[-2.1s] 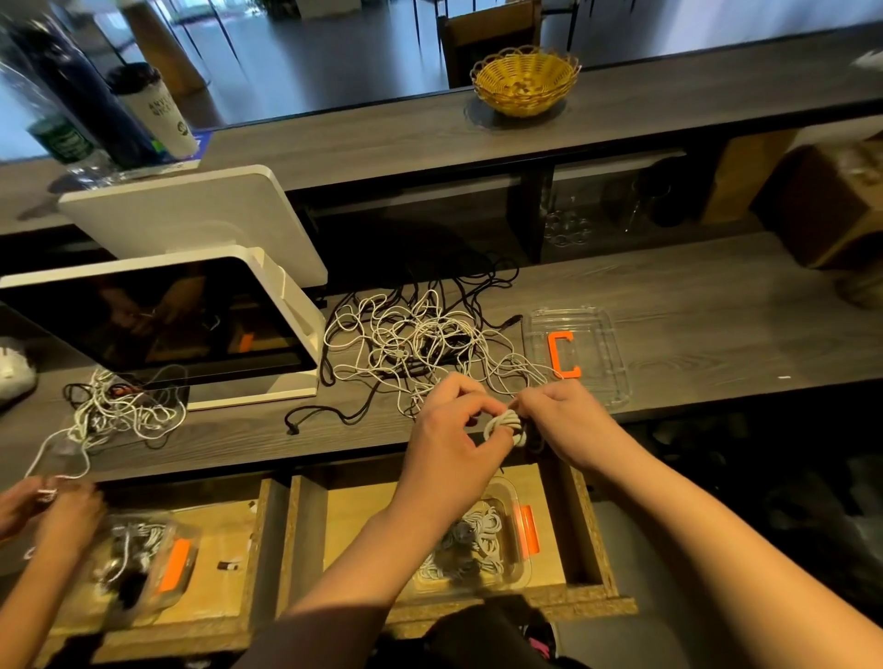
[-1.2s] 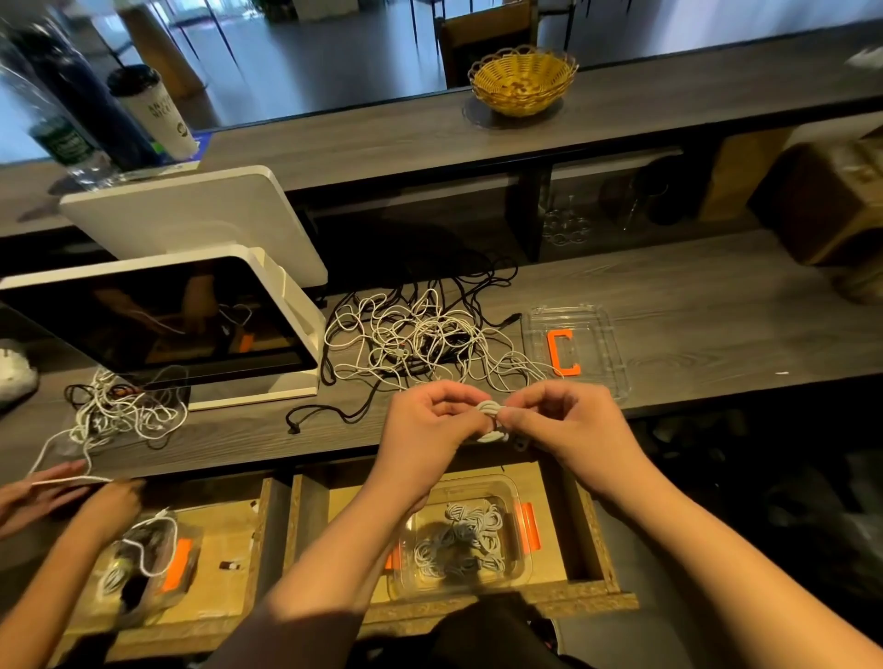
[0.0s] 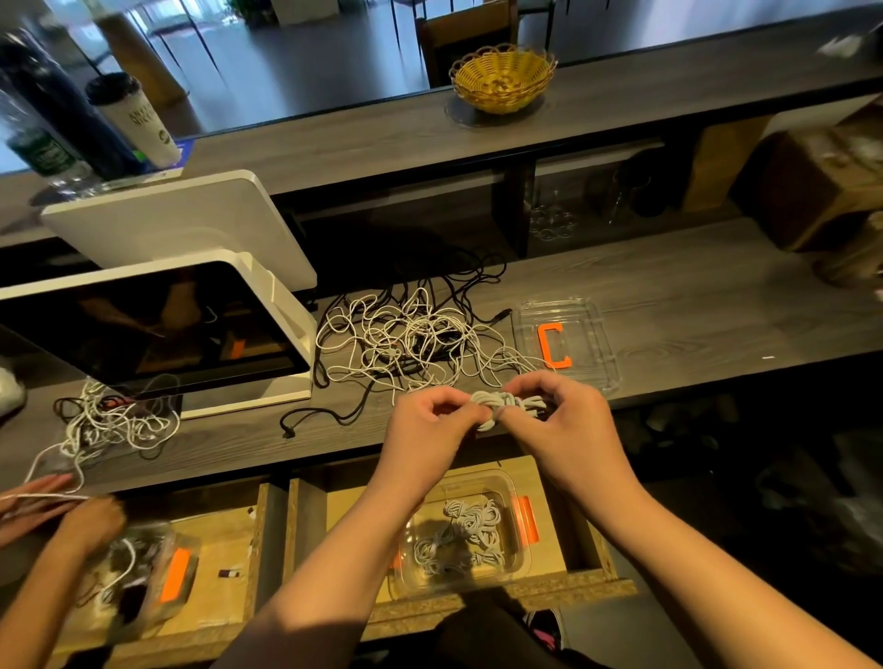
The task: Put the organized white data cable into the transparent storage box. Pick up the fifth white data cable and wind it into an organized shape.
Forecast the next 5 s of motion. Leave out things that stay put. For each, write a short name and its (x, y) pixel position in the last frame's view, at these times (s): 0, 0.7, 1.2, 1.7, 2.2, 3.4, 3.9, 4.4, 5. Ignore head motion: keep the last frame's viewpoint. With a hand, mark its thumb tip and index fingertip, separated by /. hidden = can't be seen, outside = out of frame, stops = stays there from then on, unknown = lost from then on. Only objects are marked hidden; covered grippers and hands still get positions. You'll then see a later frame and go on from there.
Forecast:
white data cable: (502, 406) (492, 417) (482, 434) (469, 418) (477, 432) (484, 459) (474, 507) stops
left hand: (487, 407)/(488, 405) (486, 421)/(488, 418) (478, 438)/(481, 439) (461, 422)/(464, 425) (453, 414)/(471, 417) (454, 457)/(454, 453) (450, 493)/(446, 486) (480, 457)/(485, 461) (521, 398)/(513, 408)
right hand: (494, 407)/(498, 393) (494, 415)/(481, 405) (494, 425)/(481, 431) (485, 408)/(477, 406) (489, 423)/(470, 423) (491, 453)/(495, 438) (492, 494)/(501, 474) (524, 447)/(530, 439) (536, 409)/(526, 400)

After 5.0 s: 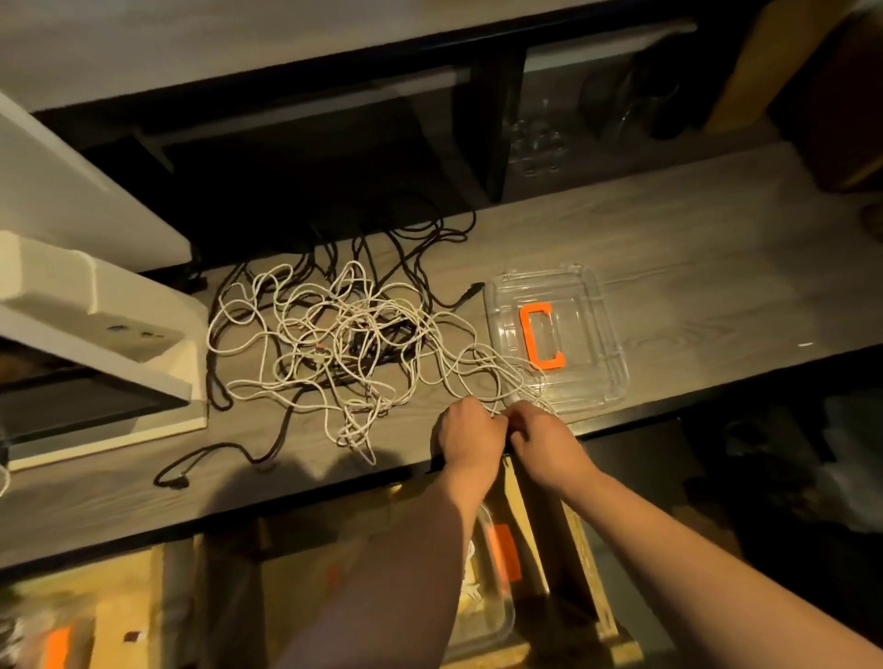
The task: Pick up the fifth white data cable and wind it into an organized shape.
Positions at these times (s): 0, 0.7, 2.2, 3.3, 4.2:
white data cable: (497, 392) (448, 387) (174, 565) (208, 309) (297, 583)
left hand: (499, 417)/(488, 427) (427, 420)/(444, 412) (223, 443)/(285, 501) (110, 486)/(170, 529) (246, 460)/(271, 438)
right hand: (520, 436)/(506, 420) (468, 371)/(468, 363) (210, 417)/(252, 444) (395, 120)/(345, 99) (329, 450)/(319, 461)

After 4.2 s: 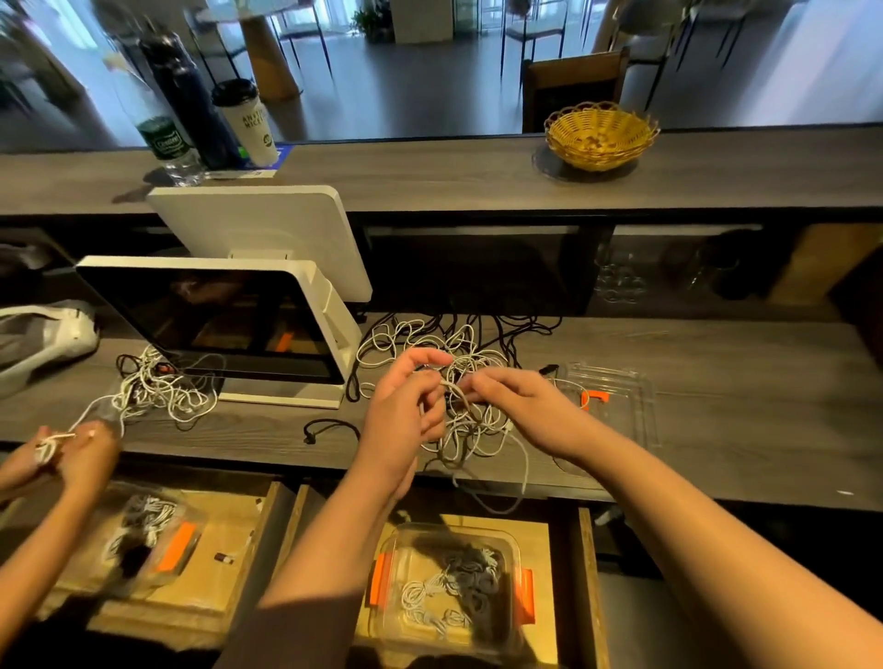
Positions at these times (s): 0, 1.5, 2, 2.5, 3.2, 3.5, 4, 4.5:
white data cable: (464, 403) (496, 506) (473, 479) (479, 502) (431, 487) (418, 464) (378, 433) (407, 454)
left hand: (433, 374)/(450, 364) (486, 396)/(520, 382) (482, 437)/(499, 477) (506, 530)/(498, 551) (421, 424)/(478, 417) (388, 391)/(450, 382) (346, 359)/(403, 354) (407, 388)/(477, 402)
right hand: (469, 381)/(454, 396) (500, 523)/(489, 552) (472, 501)/(465, 506) (476, 513)/(491, 510) (487, 492)/(475, 503) (458, 490)/(450, 508) (422, 529)/(412, 541) (385, 503)/(386, 514)

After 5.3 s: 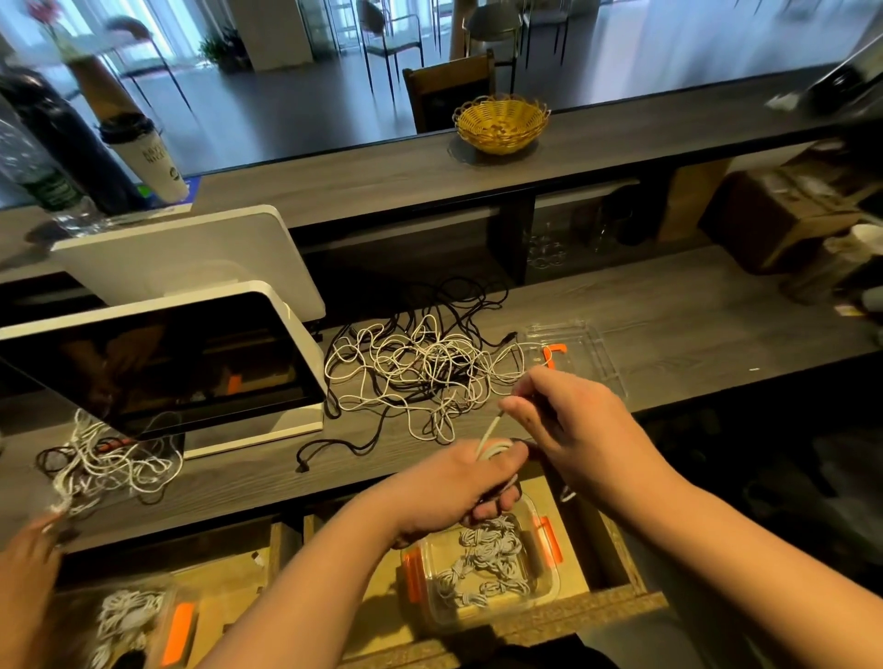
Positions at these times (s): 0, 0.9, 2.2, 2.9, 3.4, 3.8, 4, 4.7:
white data cable: (494, 447) (429, 390) (454, 442) (451, 428) (455, 423) (465, 428) (470, 436) (434, 426)
left hand: (526, 445)/(516, 485) (393, 336)/(438, 318) (487, 363)/(514, 437) (469, 393)/(485, 423) (445, 370)/(492, 362) (446, 373)/(490, 379) (454, 382)/(497, 383) (411, 375)/(443, 366)
right hand: (499, 402)/(509, 405) (497, 421)/(493, 428) (463, 415)/(485, 410) (486, 390)/(492, 398) (481, 408)/(468, 414) (500, 421)/(495, 443) (505, 427)/(505, 452) (462, 485)/(473, 512)

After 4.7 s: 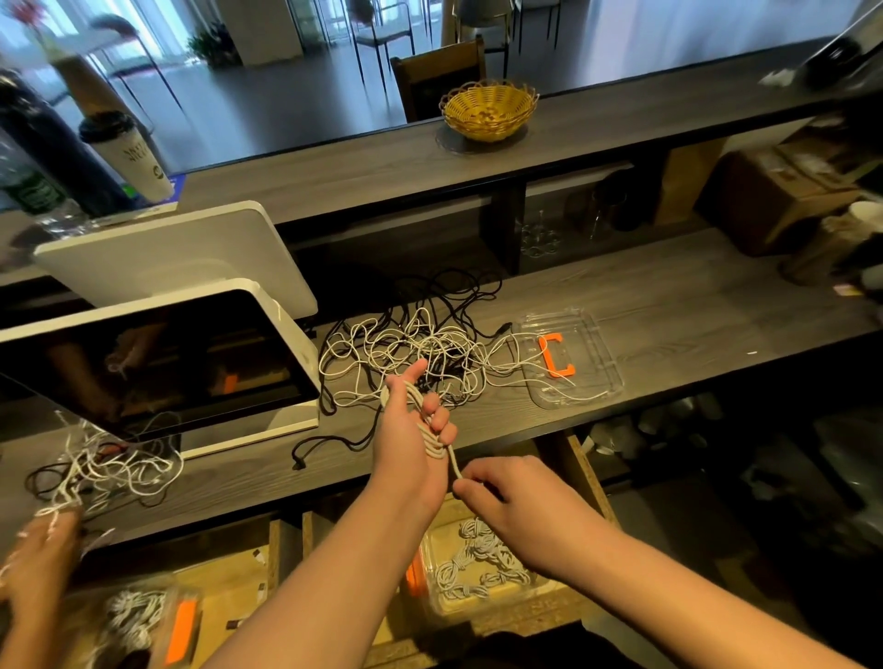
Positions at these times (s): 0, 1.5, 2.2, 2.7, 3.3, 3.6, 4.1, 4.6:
white data cable: (422, 421) (471, 452) (464, 460) (441, 428) (516, 460) (552, 433) (535, 379) (553, 380)
left hand: (398, 370)/(431, 360) (439, 409)/(467, 421) (448, 390)/(444, 453) (395, 373)/(408, 439) (484, 380)/(496, 459) (532, 367)/(535, 458) (524, 365)/(547, 396) (535, 378)/(545, 393)
right hand: (450, 479)/(463, 506) (464, 471)/(481, 490) (488, 416)/(483, 441) (421, 481)/(435, 510) (496, 414)/(495, 426) (542, 389)/(540, 401) (564, 398)/(572, 421) (581, 430)/(595, 453)

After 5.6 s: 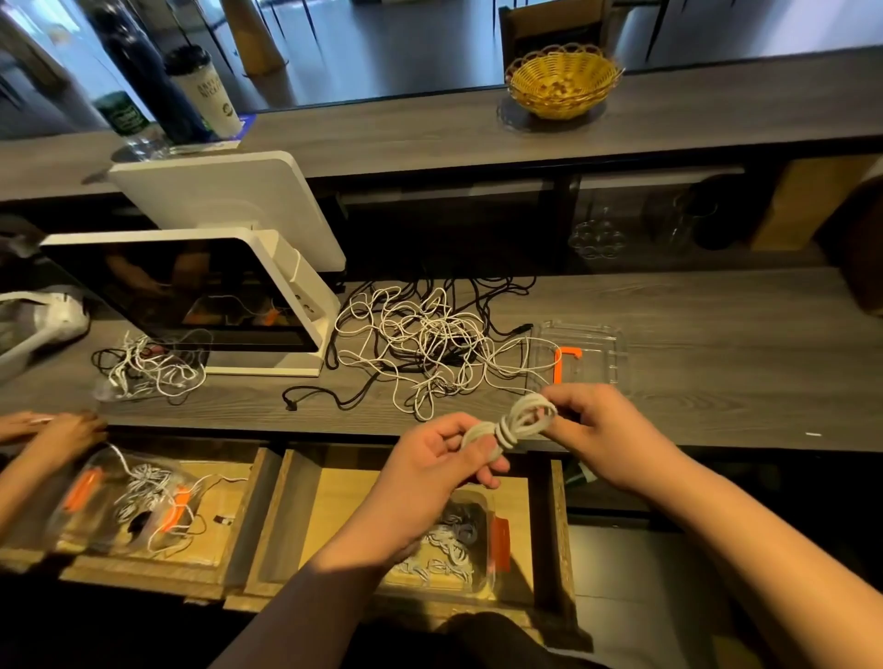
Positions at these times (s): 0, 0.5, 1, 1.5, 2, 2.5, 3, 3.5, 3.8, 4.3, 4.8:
white data cable: (509, 426) (449, 416) (454, 440) (479, 470) (507, 489) (476, 448) (474, 463) (470, 467) (466, 436) (470, 430) (479, 439)
left hand: (495, 446)/(501, 442) (435, 425)/(444, 427) (450, 452)/(459, 446) (494, 484)/(505, 476) (480, 490)/(508, 467) (481, 461)/(490, 464) (481, 465)/(487, 468) (476, 469)/(479, 452) (465, 444)/(457, 430) (474, 442)/(461, 415) (461, 444)/(467, 425)
right hand: (522, 423)/(519, 429) (480, 465)/(444, 442) (472, 464)/(445, 465) (477, 435)/(491, 447) (492, 460)/(490, 479) (483, 443)/(486, 446) (494, 440)/(467, 425) (489, 450)/(474, 483) (467, 446)/(479, 432) (484, 423)/(482, 398) (484, 431)/(480, 417)

